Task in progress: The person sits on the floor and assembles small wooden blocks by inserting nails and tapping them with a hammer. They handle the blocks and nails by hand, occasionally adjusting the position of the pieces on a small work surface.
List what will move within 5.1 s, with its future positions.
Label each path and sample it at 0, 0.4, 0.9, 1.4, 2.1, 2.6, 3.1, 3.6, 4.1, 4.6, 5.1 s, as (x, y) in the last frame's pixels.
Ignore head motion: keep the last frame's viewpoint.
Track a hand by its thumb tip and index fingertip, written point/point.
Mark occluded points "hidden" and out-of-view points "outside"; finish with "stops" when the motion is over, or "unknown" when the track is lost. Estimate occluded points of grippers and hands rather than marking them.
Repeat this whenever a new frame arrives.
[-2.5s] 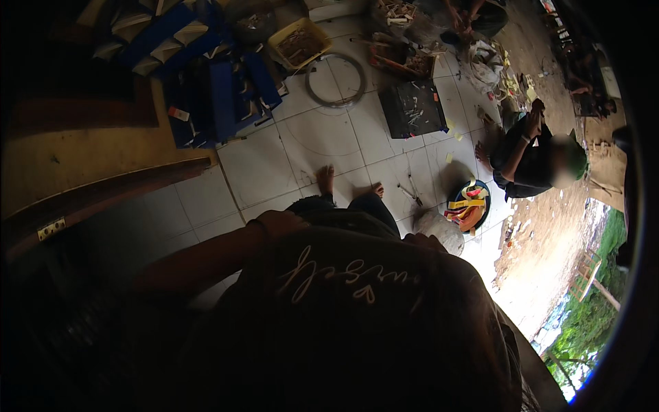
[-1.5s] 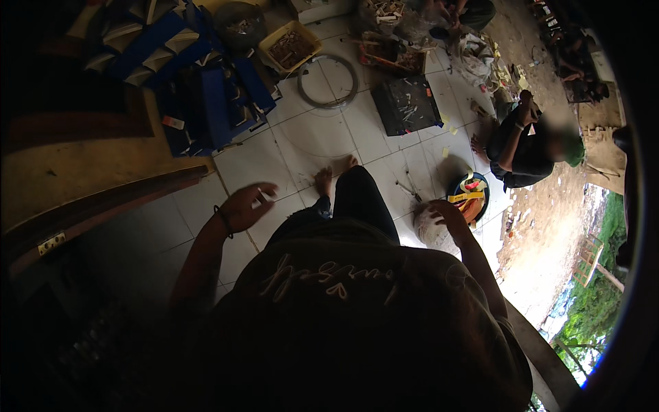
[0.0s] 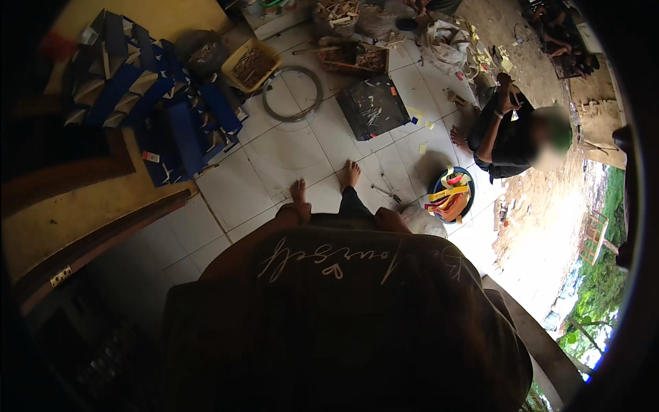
left hand: (310, 217)/(302, 214) (279, 199)/(279, 202) (305, 207)/(297, 205) (280, 193)/(275, 177) (281, 148)/(280, 149) (304, 122)/(302, 116) (264, 137)/(259, 129) (266, 139)/(259, 132) (262, 136)/(254, 130) (278, 116)/(274, 106) (300, 94)/(293, 85)
right hand: (374, 219)/(377, 218) (420, 198)/(419, 198) (350, 183)/(350, 181) (330, 153)/(330, 151) (321, 128)/(322, 126) (297, 117)/(299, 117) (320, 110)/(320, 108) (314, 92)/(319, 83) (311, 103)/(321, 96) (294, 96)/(299, 95) (368, 145)/(375, 140)

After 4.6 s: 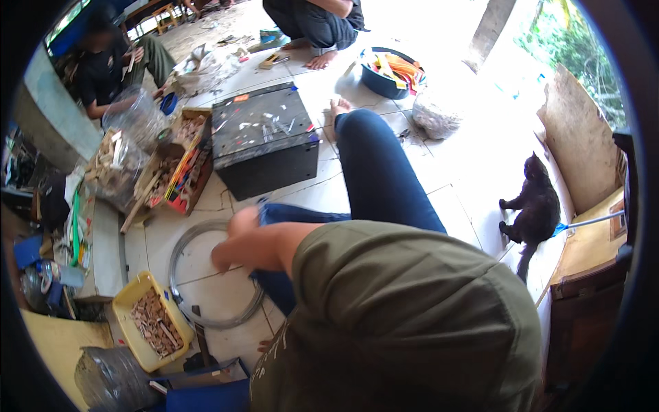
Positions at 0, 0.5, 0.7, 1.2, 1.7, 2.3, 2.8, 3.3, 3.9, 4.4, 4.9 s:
hammer with plain wooden handle: (141, 200) (141, 200) (141, 200) (141, 200) (136, 201) (219, 116) (209, 108) (204, 99) (200, 98) (203, 88) (192, 74)
left hand: (253, 310)/(235, 313) (223, 267)/(207, 273) (225, 327)/(209, 339) (144, 216)/(127, 204) (147, 242)/(142, 251) (261, 167)/(254, 161) (114, 141)/(26, 122) (92, 159)/(20, 139) (227, 197)/(209, 192) (222, 208)/(205, 205) (208, 174)/(197, 173)
right hand: (222, 275)/(223, 267) (329, 128)/(319, 110) (362, 95)/(357, 88) (304, 101)/(297, 96) (310, 99)/(307, 99) (224, 137)/(221, 138) (205, 113)/(212, 117) (199, 105)/(203, 107) (194, 102)/(197, 106) (196, 92)/(199, 94) (201, 74)/(195, 87)

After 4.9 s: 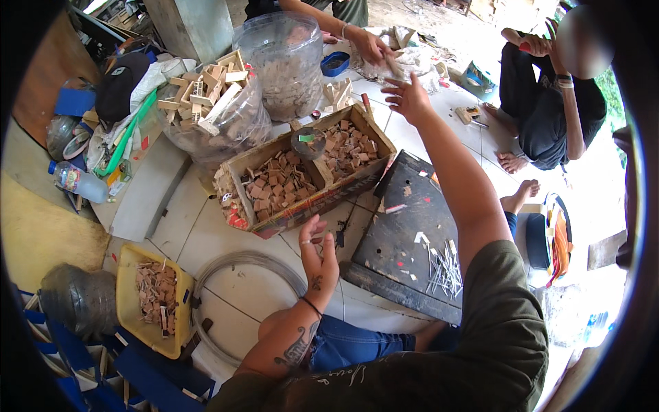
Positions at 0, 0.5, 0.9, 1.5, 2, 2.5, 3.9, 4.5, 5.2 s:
hammer with red-tipped handle: (368, 106) (426, 106) (471, 110) (505, 292) (494, 288) (501, 311) stops
black box work surface: (410, 235) (410, 235) (410, 235) (425, 246) (428, 254) (422, 251) (418, 243) stops
pile of thin nails: (444, 270) (444, 270) (444, 270) (444, 270) (444, 270) (452, 279) (474, 256) (472, 244) (477, 248)
left hand: (330, 235)/(317, 217) (337, 237)/(323, 217) (348, 237)/(351, 227) (334, 244)/(351, 239) (344, 278)/(351, 264) (348, 277)/(357, 272) (343, 276)/(349, 268) stops
right hand: (404, 75)/(385, 83) (394, 125)/(389, 125) (486, 117)/(491, 114) (494, 309)/(500, 299) (481, 301)/(492, 292) (437, 297)/(483, 253) (429, 306)/(444, 268) (446, 260)/(449, 240) (525, 235)/(525, 232)

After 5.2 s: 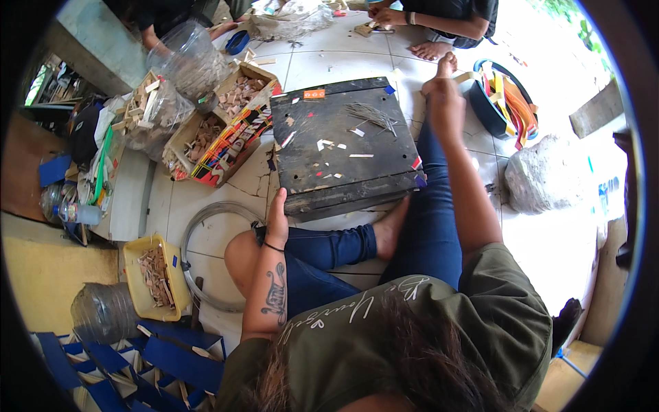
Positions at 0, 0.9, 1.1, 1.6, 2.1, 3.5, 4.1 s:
clear plastic jug of wooden blocks: (545, 175) (540, 206) (531, 221) (527, 230) (523, 230) (520, 222) (518, 229)
left hand: (279, 190)/(288, 184) (393, 206)/(394, 164) (478, 264)/(499, 260) (492, 268)/(494, 267) (486, 268)/(486, 266) (490, 264)/(489, 261) (485, 269)/(485, 266)
right hand: (434, 90)/(435, 90) (513, 236)/(513, 238) (495, 263)/(495, 264) (507, 210)/(517, 192) (493, 192)/(505, 180) (497, 217)/(490, 196) (502, 247)/(491, 217)

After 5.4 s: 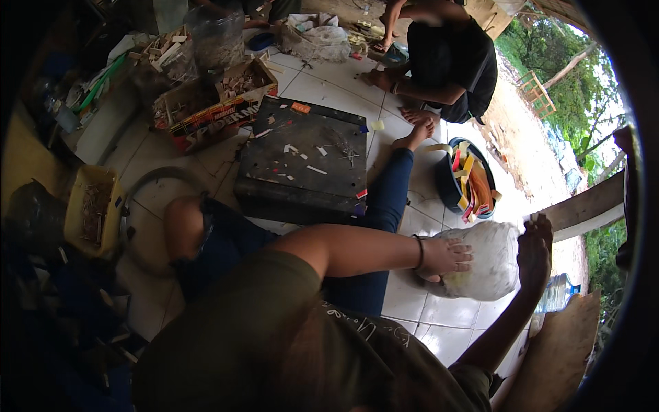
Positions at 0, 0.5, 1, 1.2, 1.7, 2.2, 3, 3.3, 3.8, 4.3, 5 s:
handful of small wooden blocks: (534, 221) (307, 141) (298, 143) (296, 143) (302, 144) stops
single small wooden block: hidden hidden hidden hidden hidden hidden hidden hidden (275, 160) (273, 163) (293, 191)
single thin nail: hidden hidden hidden hidden hidden hidden hidden (351, 144) (341, 152) (320, 180) (309, 189)
left hand: (433, 282)/(468, 268) (279, 245)/(286, 223) (281, 242)/(285, 222) (282, 244)/(285, 226) (282, 245)/(284, 228) (281, 246)/(284, 236) (276, 213)/(281, 203) (283, 164)/(278, 156) (284, 165)/(275, 159) (278, 167)/(277, 156) (293, 195)/(291, 190)
right hand: (536, 237)/(540, 218) (295, 158)/(300, 131) (293, 161)/(291, 128) (293, 162)/(290, 128) (294, 177)/(288, 138) (289, 152)/(284, 133) (343, 150)/(352, 147) (346, 145)/(351, 143) (346, 156)/(346, 151) (323, 187)/(327, 181) (316, 191)/(320, 187)

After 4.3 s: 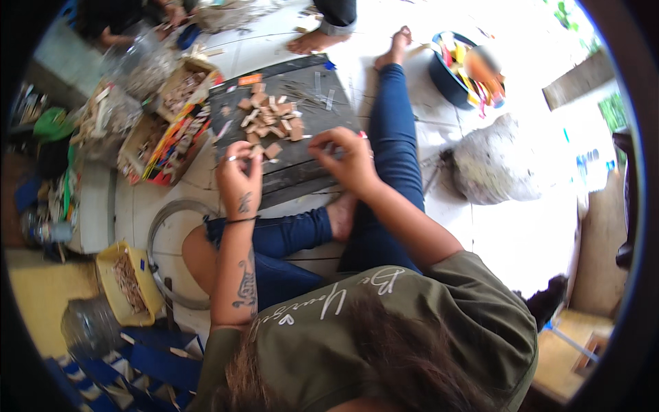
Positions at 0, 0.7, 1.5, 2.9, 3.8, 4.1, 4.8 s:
hammer with red-tipped handle: hidden hidden hidden (419, 143) (391, 126) (337, 169) (333, 167)
single small wooden block: (250, 153) (284, 174) (286, 171) (270, 169) hidden hidden (287, 166)
single thin nail: (307, 147) (299, 164) (290, 167) hidden hidden hidden hidden
left hand: (258, 154)/(250, 144) (287, 176)/(281, 173) (288, 176)/(282, 175) (277, 168)/(274, 171) (284, 167)/(282, 168) stops
right hand: (314, 153)/(314, 144) (307, 162)/(309, 157) (292, 160)/(294, 153) (415, 161)/(423, 159) (412, 186)/(397, 165) (386, 215)/(373, 188) (389, 213)/(374, 185)

